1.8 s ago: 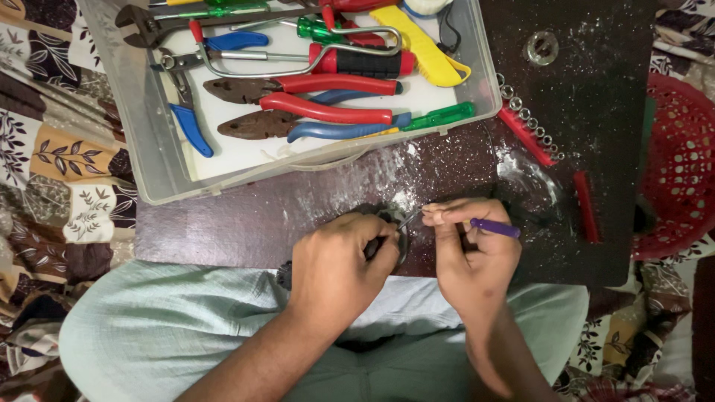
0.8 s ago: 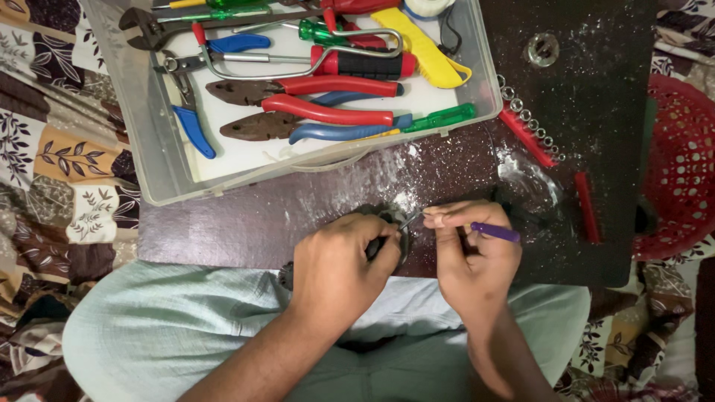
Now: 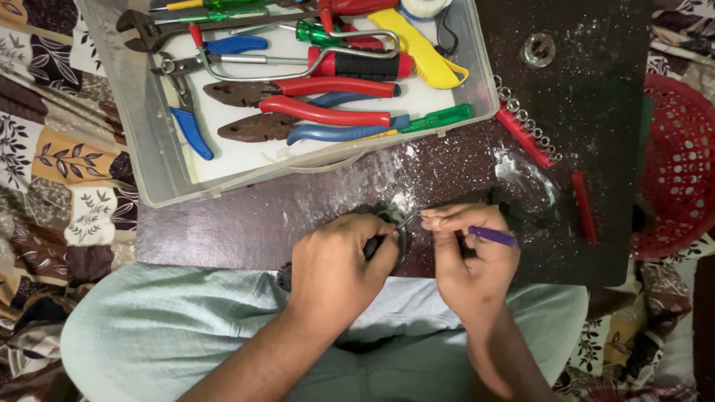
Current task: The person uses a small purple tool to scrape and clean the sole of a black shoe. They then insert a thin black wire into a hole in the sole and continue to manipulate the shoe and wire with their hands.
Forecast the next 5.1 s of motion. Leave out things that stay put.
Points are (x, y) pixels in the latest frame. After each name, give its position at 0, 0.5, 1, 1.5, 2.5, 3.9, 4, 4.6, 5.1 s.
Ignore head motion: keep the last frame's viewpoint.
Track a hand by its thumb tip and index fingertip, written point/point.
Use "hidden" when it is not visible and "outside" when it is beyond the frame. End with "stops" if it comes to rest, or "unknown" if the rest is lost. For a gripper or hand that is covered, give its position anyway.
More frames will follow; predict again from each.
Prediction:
small purple-handled screwdriver: (466, 229) (464, 228) (467, 226) (465, 224) (459, 231) (511, 230) (512, 232) (452, 232) (477, 224)
black sock-like cloth: (372, 246) (372, 245) (372, 245) (372, 245) (373, 244) (349, 245) (347, 246) (342, 251) (329, 255)
left hand: (391, 235)/(386, 234) (393, 235)/(387, 233) (394, 238)/(387, 234) (393, 238)/(387, 234) (394, 237)/(385, 233) (385, 237)/(380, 215) (384, 238)/(382, 218) (379, 246)/(380, 229) (369, 259)/(377, 244)
right hand: (438, 221)/(447, 223) (436, 220)/(442, 220) (436, 220)/(447, 219) (436, 217)/(446, 217) (431, 223)/(438, 226) (477, 215)/(495, 216) (477, 216)/(497, 216) (398, 230)/(406, 214) (457, 210)/(413, 220)

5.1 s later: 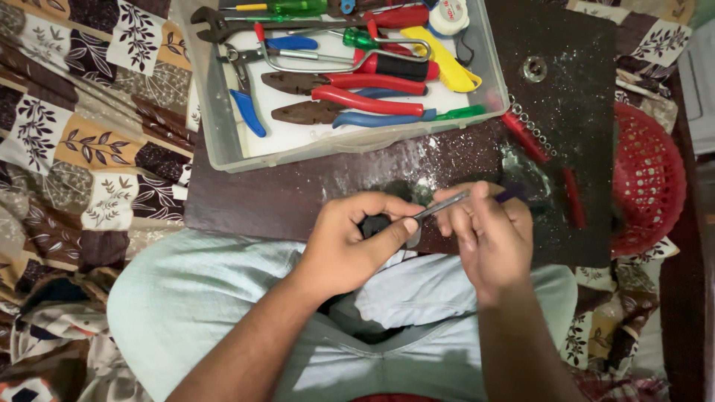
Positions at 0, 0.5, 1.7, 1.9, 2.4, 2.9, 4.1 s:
small purple-handled screwdriver: (499, 198) (506, 211) (500, 231) (503, 231) (454, 251) (488, 233) (481, 177)
black sock-like cloth: (375, 226) (373, 224) (363, 215) (363, 214) (371, 222) (362, 221) (368, 250)
thin black rod: (440, 207) (441, 213) (421, 205) (427, 205) (422, 222) hidden (406, 191)
left hand: (412, 227)/(417, 216) (411, 222)/(416, 208) (400, 213)/(397, 194) (400, 208)/(398, 195) (406, 220)/(404, 210) (402, 216)/(399, 208) (378, 199)/(384, 192)
right hand: (484, 186)/(445, 199) (492, 200)/(450, 206) (466, 214)/(472, 188) (465, 214)/(474, 192) (428, 234)/(433, 218) (471, 231)/(452, 223) (483, 194)/(493, 174)

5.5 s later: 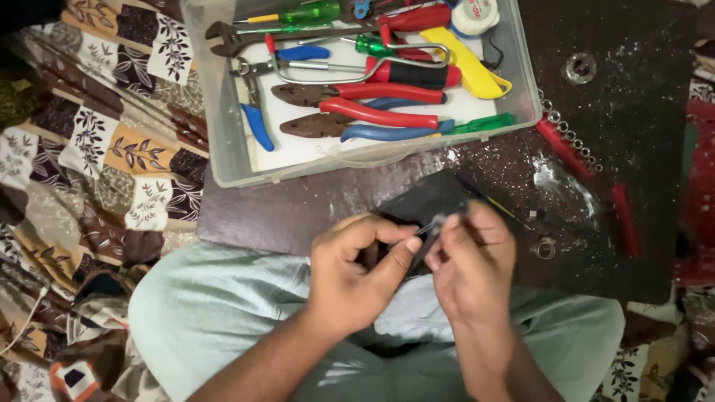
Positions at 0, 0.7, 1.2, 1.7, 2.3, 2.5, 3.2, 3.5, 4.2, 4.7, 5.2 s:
black sock-like cloth: (425, 209) (428, 213) (432, 220) (433, 225) (437, 224) (438, 223) (444, 226) (447, 224) (448, 226) stops
thin black rod: (426, 228) (434, 230) (437, 241) (428, 224) (447, 234) (447, 238) (450, 240) (438, 246) (449, 246) (442, 235) (448, 239)
left hand: (411, 242)/(408, 235) (418, 249)/(414, 239) (422, 258)/(416, 250) (403, 244)/(400, 230) (426, 260)/(417, 257) (428, 262)/(419, 257) (432, 267)/(421, 264) (426, 260)/(420, 245) (432, 268)/(425, 262) (421, 256)/(418, 244) (428, 264)/(421, 263)
right hand: (449, 218)/(444, 213) (456, 224)/(442, 222) (472, 223)/(451, 219) (466, 227)/(450, 208) (460, 237)/(456, 226) (467, 238)/(463, 222) (473, 235)/(468, 223) (437, 256)/(441, 221) (480, 236)/(475, 234) (477, 238)/(466, 220) (463, 240)/(458, 219)

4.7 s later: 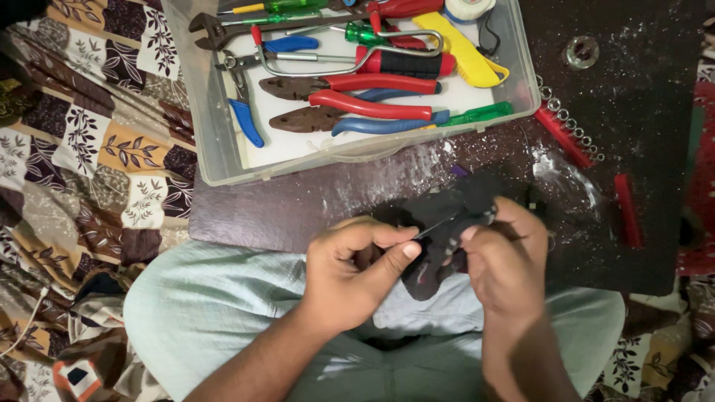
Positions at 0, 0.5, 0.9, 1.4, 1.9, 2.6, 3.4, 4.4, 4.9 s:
black sock-like cloth: (447, 221) (445, 220) (445, 218) (442, 219) (434, 220) (478, 200) (444, 212) (436, 230) (428, 218)
thin black rod: (436, 226) (440, 230) (436, 230) (430, 237) (429, 237) (429, 237) (437, 232) (432, 233) (417, 231)
left hand: (414, 247)/(411, 235) (419, 256)/(412, 255) (410, 253)/(409, 248) (413, 253)/(410, 242) (415, 257)/(400, 232) (408, 264)/(399, 238) (403, 251)/(407, 242) (400, 244)/(399, 244) (404, 242)/(401, 242)
right hand: (475, 227)/(463, 209) (460, 229)/(454, 207) (465, 228)/(458, 208) (459, 222)/(448, 211) (424, 252)/(422, 227) (507, 197)/(495, 179) (439, 243)/(441, 225) (480, 233)/(438, 206) (441, 225)/(433, 214)

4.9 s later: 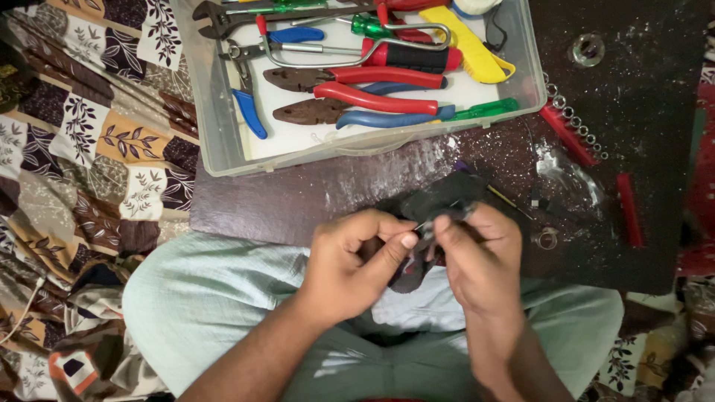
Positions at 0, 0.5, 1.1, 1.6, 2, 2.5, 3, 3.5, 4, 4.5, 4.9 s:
black sock-like cloth: (433, 214) (434, 206) (410, 229) (389, 239) (386, 250) (414, 276) (405, 268) (415, 283) (402, 287) (427, 273) (417, 272)
thin black rod: (422, 227) (418, 224) (381, 206) (338, 187) (372, 212) (342, 227) (376, 248) (388, 249) (390, 244) (391, 250) hidden
left hand: (409, 238)/(406, 238) (403, 232)/(407, 220) (402, 222)/(397, 206) (304, 163)/(311, 173) (360, 205)/(359, 212) (305, 206)/(320, 201) (338, 231)/(361, 224) (381, 264)/(384, 238) (391, 261)/(391, 255) (393, 269)/(389, 261) (403, 289)/(399, 273)
right hand: (446, 221)/(438, 211) (445, 218)/(439, 204) (412, 235)/(415, 235) (406, 256)/(400, 244) (417, 254)/(410, 253) (430, 268)/(425, 256) (432, 270)/(423, 254) (442, 260)/(441, 251) (413, 280)/(414, 276) (443, 275)/(447, 268) (420, 283)/(423, 274)

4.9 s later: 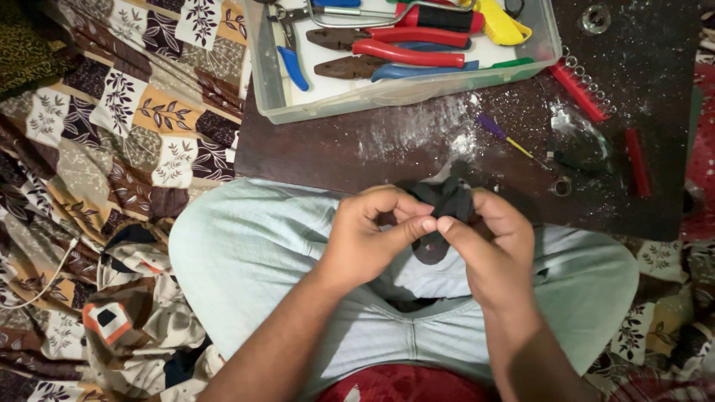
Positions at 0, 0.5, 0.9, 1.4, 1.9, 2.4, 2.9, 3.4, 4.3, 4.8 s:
black sock-like cloth: (442, 211) (443, 210) (443, 210) (447, 206) (451, 208) (465, 209) (461, 212) (460, 209) (443, 212) (443, 189)
thin black rod: hidden hidden hidden hidden hidden (435, 213) (463, 216) (433, 225) (409, 156) (424, 202)
left hand: (430, 225)/(426, 213) (438, 231)/(432, 232) (438, 238)/(435, 237) (437, 237)/(434, 238) (443, 235)/(436, 238) (442, 230)/(429, 231) (444, 234)/(426, 225) (440, 231)/(436, 211) (390, 175)/(398, 157) (416, 198)/(419, 207)
right hand: (445, 222)/(448, 211) (447, 222)/(445, 205) (450, 227)/(448, 204) (449, 227)/(449, 199) (455, 228)/(450, 210) (471, 222)/(469, 199) (493, 215)/(476, 199) (484, 209)/(475, 193) (466, 199)/(457, 194) (438, 212)/(435, 198)

